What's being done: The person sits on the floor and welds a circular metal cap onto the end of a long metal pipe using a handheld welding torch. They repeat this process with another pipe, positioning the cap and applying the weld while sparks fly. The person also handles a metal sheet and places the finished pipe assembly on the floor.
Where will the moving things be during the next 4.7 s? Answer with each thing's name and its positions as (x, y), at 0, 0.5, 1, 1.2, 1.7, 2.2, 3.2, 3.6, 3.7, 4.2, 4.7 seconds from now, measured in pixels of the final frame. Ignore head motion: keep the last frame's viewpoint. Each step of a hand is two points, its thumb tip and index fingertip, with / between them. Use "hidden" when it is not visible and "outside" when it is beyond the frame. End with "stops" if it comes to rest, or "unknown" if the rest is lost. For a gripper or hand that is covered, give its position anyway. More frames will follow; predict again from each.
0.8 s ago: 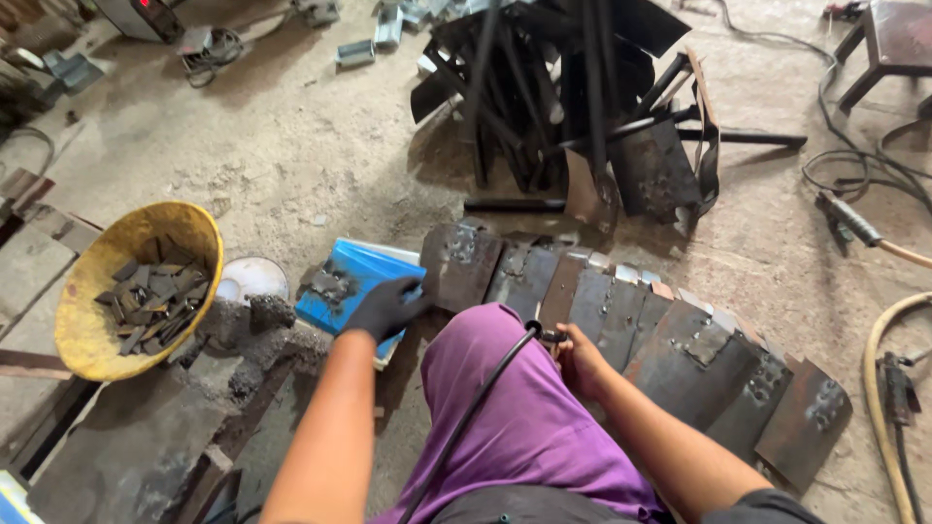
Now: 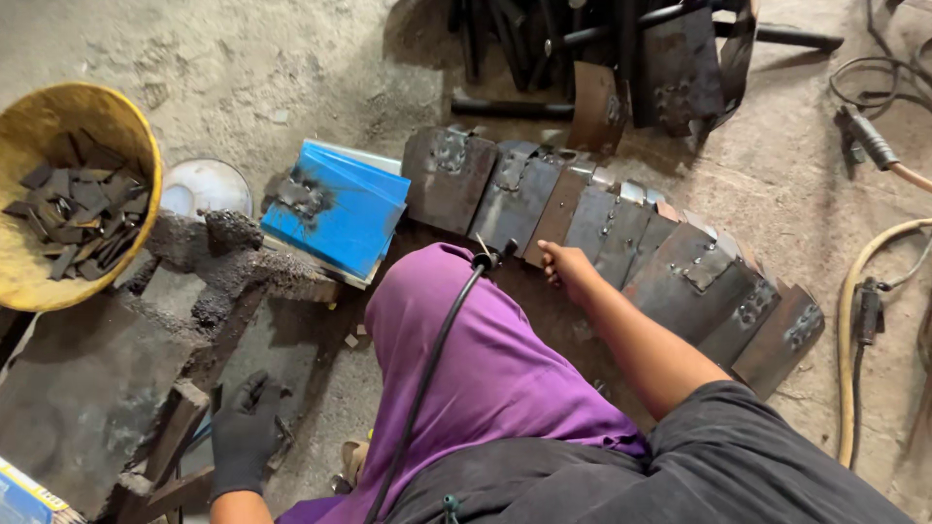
rusty metal plate with welded tab: (447, 178) (447, 178) (447, 178) (447, 178) (473, 143) (471, 144) (199, 281) (6, 523) outside (38, 518) (98, 496)
left hand: (274, 383)/(266, 375) (295, 396)/(284, 386) (298, 406)/(287, 396) (301, 405)/(288, 395) (297, 415)/(282, 403) (293, 416)/(277, 405) (257, 368)/(253, 336) outside/(141, 522) outside/(106, 520) (123, 493)/(124, 477) (126, 496)/(127, 467)
right hand: (542, 240)/(547, 261) (528, 216)/(524, 227) (485, 216)/(485, 229) (482, 219)/(484, 228) (495, 198)/(491, 208) (513, 189)/(508, 198) (393, 214)/(379, 198) (343, 325)/(337, 306) (345, 327)/(338, 310) (358, 342)/(350, 324) (353, 335)/(346, 317)

